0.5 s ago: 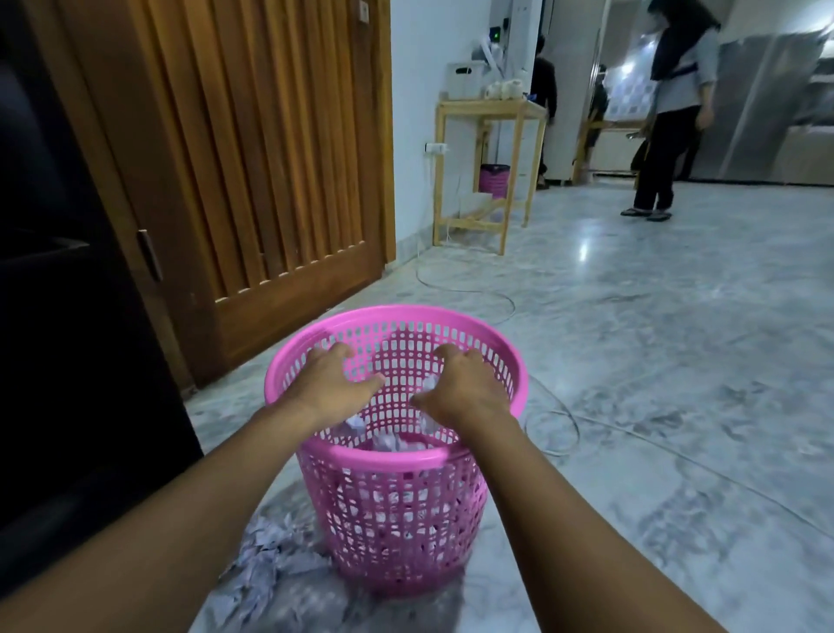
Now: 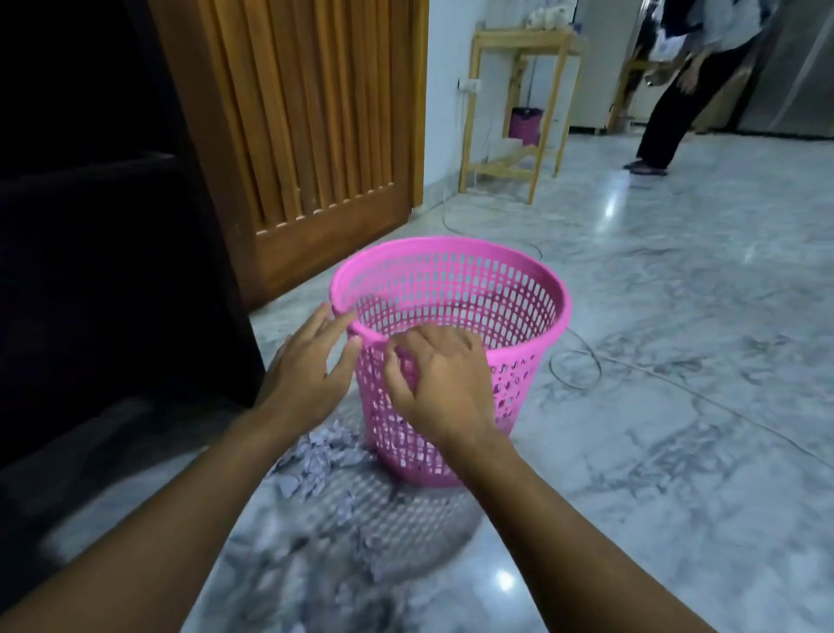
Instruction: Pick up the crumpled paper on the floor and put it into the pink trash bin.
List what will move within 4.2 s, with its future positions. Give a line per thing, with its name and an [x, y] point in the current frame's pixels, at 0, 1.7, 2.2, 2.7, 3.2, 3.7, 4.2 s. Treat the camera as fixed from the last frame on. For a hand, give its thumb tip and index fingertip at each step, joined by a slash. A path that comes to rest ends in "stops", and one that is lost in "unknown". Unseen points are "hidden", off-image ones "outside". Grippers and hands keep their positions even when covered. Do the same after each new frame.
handful of crumpled white paper: [302, 470] [302, 470] [299, 472] [288, 472] [279, 476] [238, 470] [248, 482]
handful of crumpled white paper: [336, 449] [336, 449] [324, 459] [312, 469] [307, 479] [312, 461] [348, 490]
left hand: [357, 337]/[353, 310] [325, 487]/[283, 441] [295, 479]/[284, 464] [285, 475]/[277, 468] [274, 475]/[276, 463] [243, 469]/[234, 467] [248, 487]/[249, 475]

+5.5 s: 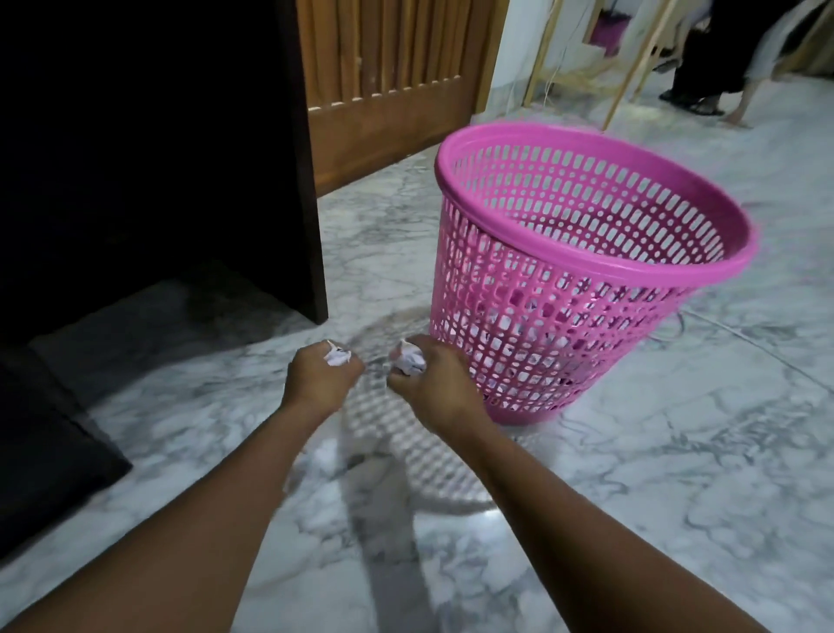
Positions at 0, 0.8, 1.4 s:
pink plastic trash bin: [567, 268] [567, 268] [492, 297]
handful of crumpled white paper: [336, 355] [558, 203] hidden
handful of crumpled white paper: [409, 358] [618, 211] hidden
left hand: [357, 364]/[349, 377] [596, 184]/[553, 154] [402, 202]/[401, 179]
right hand: [395, 374]/[391, 365] [610, 183]/[623, 168] [658, 203]/[672, 195]

